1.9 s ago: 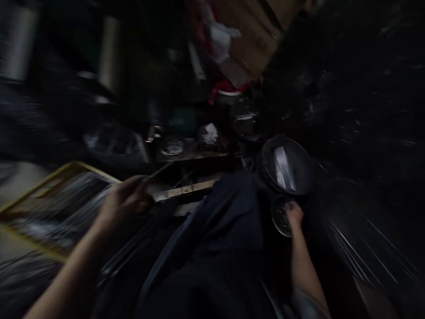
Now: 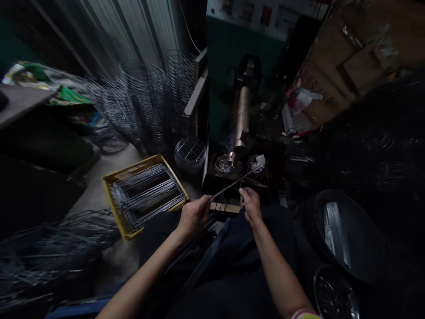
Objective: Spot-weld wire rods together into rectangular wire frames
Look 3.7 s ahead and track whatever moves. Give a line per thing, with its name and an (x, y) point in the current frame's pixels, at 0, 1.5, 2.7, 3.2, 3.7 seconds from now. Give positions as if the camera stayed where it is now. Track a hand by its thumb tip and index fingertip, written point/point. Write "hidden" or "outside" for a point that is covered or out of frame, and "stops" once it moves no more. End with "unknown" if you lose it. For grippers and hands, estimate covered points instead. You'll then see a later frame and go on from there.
rectangular wire frame: (230, 186) (223, 176) (234, 168) (235, 169) (191, 200)
small metal wire piece: (240, 187) (233, 172) (241, 169) (241, 170) hidden
left hand: (210, 202)/(211, 203) (207, 194)/(210, 195) (214, 185)/(216, 187) (214, 182)/(216, 185) (176, 212)/(179, 211)
right hand: (241, 189)/(242, 195) (233, 174)/(235, 178) (241, 169)/(242, 173) (242, 175)/(241, 182) (204, 252)/(208, 254)

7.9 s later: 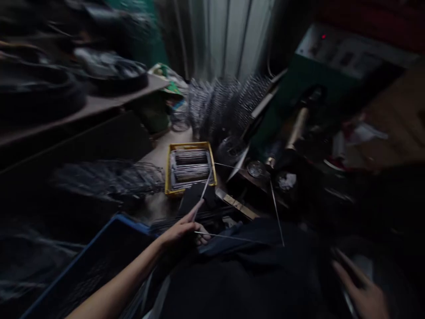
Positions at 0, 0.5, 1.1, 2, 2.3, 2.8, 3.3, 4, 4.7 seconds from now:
rectangular wire frame: (240, 206) (244, 207) (253, 210) (260, 215) (257, 212) (263, 218) (263, 218) (264, 212) (277, 150)
straight wire rod: hidden (278, 218) (289, 223) (258, 207) (279, 213) (266, 217) (267, 218) (268, 213) (280, 148)
left hand: (201, 227)/(200, 205) (208, 227)/(206, 206) (212, 226)/(212, 205) (218, 232)/(217, 207) (216, 233)/(217, 208) (215, 242)/(217, 212) (214, 244)/(218, 214) (217, 241)/(224, 211) (244, 163)/(248, 148)

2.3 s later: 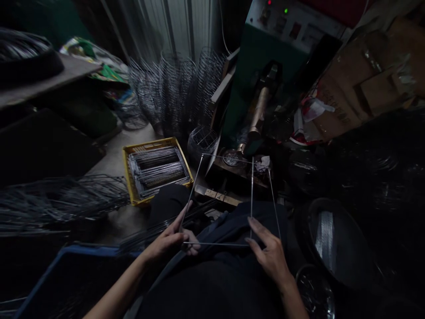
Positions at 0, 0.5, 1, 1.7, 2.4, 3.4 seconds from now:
rectangular wire frame: (232, 200) (237, 205) (237, 205) (237, 199) (242, 134) (241, 132)
straight wire rod: (252, 197) (240, 204) (241, 205) (241, 199) (245, 132) (243, 131)
left hand: (189, 236)/(189, 208) (188, 245)/(190, 213) (187, 249)/(191, 214) (189, 244)/(195, 210) (210, 153)/(212, 136) (211, 147)/(212, 132)
right hand: (250, 238)/(247, 220) (237, 256)/(234, 235) (237, 258)/(234, 237) (236, 252)/(234, 231) (247, 163)/(252, 146) (265, 149)/(271, 146)

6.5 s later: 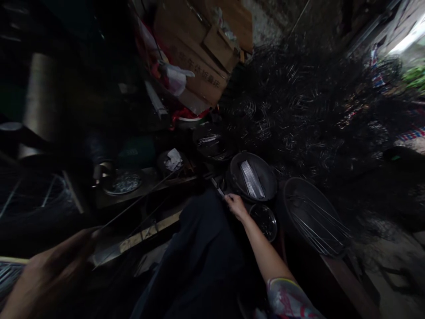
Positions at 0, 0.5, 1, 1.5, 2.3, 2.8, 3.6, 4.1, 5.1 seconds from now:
rectangular wire frame: hidden hidden (129, 209) (95, 211) (79, 213) (71, 208) (64, 208) (83, 190) outside
small metal wire piece: hidden (224, 196) (170, 189) (123, 202) (100, 202) (95, 198) (86, 193) (102, 184) hidden
right hand: (223, 196)/(223, 200) (223, 196)/(224, 200) (171, 192)/(172, 196) (123, 204)/(132, 210) (96, 207)/(110, 208) (93, 202)/(107, 203) (84, 197)/(95, 198) (99, 186)/(115, 190) (116, 284)/(125, 279)

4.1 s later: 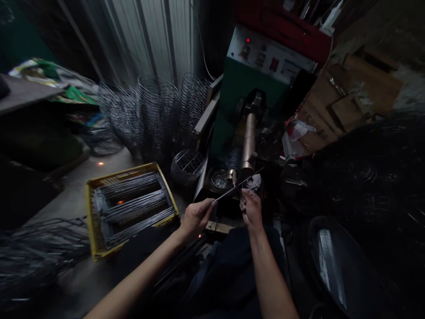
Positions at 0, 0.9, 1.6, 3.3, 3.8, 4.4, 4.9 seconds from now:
rectangular wire frame: (236, 187) (173, 218) hidden hidden hidden hidden hidden
rectangular wire frame: hidden hidden hidden hidden hidden (230, 262) (228, 247)
straight wire rod: hidden hidden hidden hidden hidden (336, 272) (307, 247)
left hand: (214, 205)/(217, 205) (150, 231)/(159, 224) (82, 234)/(86, 236) unknown
right hand: (242, 189)/(242, 194) (214, 259)/(214, 259) (238, 243)/(238, 240) (327, 306)/outside (321, 261)/(324, 269) (337, 274)/(328, 263) (311, 312)/(307, 272)

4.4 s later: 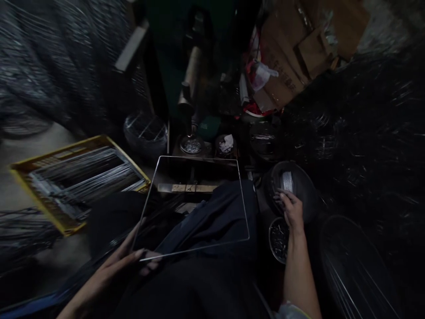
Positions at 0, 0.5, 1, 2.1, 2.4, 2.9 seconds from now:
rectangular wire frame: (195, 204) (190, 193) (190, 190) (194, 194) stops
straight wire rod: (282, 193) (252, 175) (238, 177) (198, 191) stops
left hand: (143, 249)/(139, 221) (135, 249)/(133, 225) (141, 242)/(138, 218) (137, 254)/(140, 222) (133, 260)/(136, 225) (130, 261)/(137, 224)
right hand: (281, 194)/(278, 189) (252, 216)/(252, 192) (236, 222)/(233, 197) (205, 243)/(195, 218) (206, 246)/(192, 222) (202, 246)/(190, 222)

